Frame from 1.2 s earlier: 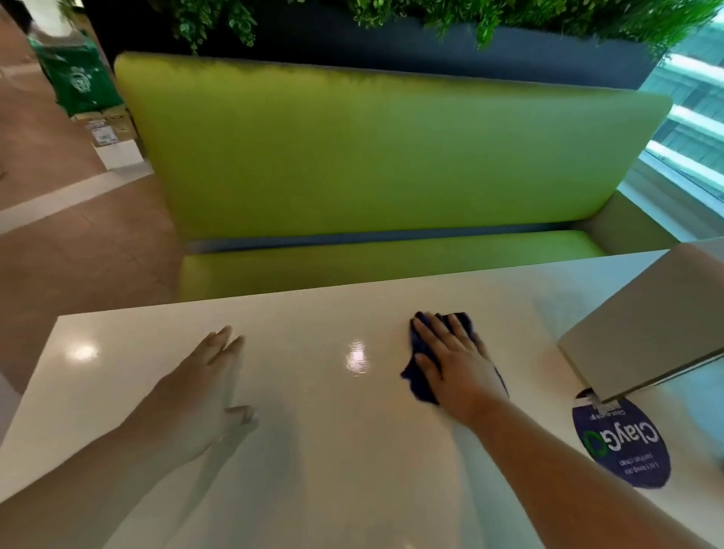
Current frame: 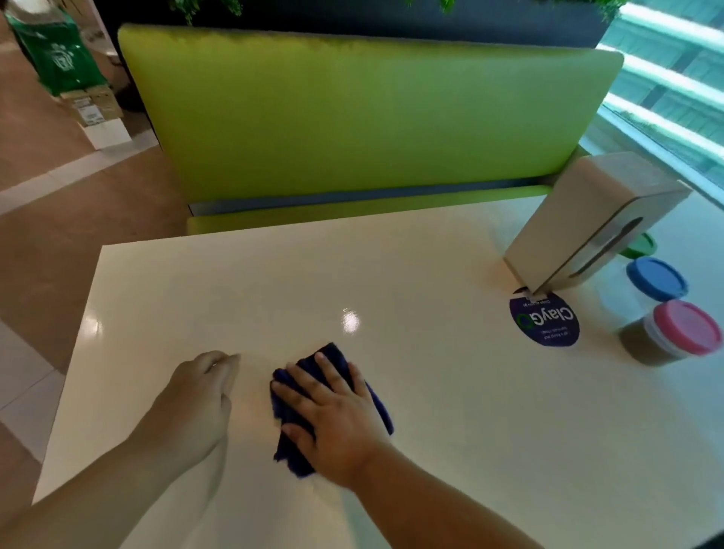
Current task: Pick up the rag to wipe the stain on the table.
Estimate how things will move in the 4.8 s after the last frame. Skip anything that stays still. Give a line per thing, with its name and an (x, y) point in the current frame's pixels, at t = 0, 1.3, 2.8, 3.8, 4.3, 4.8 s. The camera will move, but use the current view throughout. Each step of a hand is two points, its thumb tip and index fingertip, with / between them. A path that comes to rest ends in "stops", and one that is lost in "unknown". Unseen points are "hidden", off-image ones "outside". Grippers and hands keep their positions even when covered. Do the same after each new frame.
dark blue rag: (322, 408) (509, 513) outside (245, 391) (284, 297) (200, 278)
left hand: (215, 392)/(234, 354) (339, 468)/(331, 398) outside outside unknown
right hand: (286, 418)/(276, 376) (476, 522)/(470, 465) outside (182, 406)/(192, 361) (242, 297)/(244, 271) (155, 270)/(167, 242)

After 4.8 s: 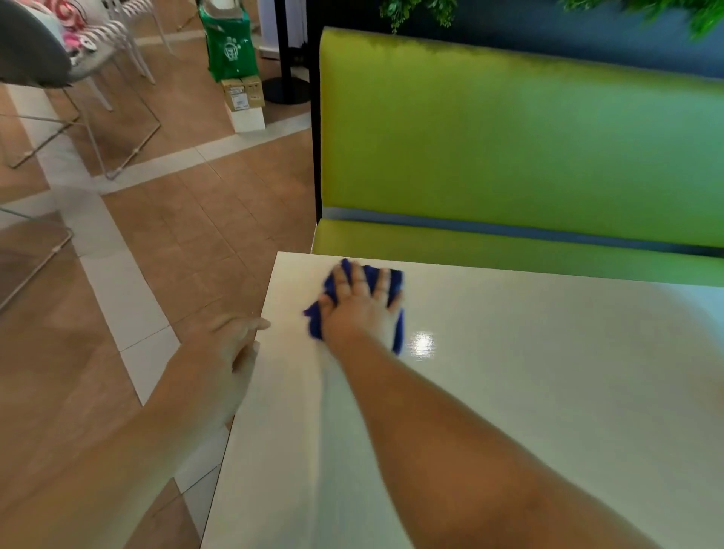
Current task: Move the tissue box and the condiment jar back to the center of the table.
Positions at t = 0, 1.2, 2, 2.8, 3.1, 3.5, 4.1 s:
dark blue rag: (358, 306) (310, 294) (310, 294) hidden hidden hidden hidden
left hand: (250, 338)/(269, 319) (444, 377)/(450, 340) outside outside outside outside outside
right hand: (327, 292)/(340, 263) (614, 437)/(605, 409) outside outside outside outside outside

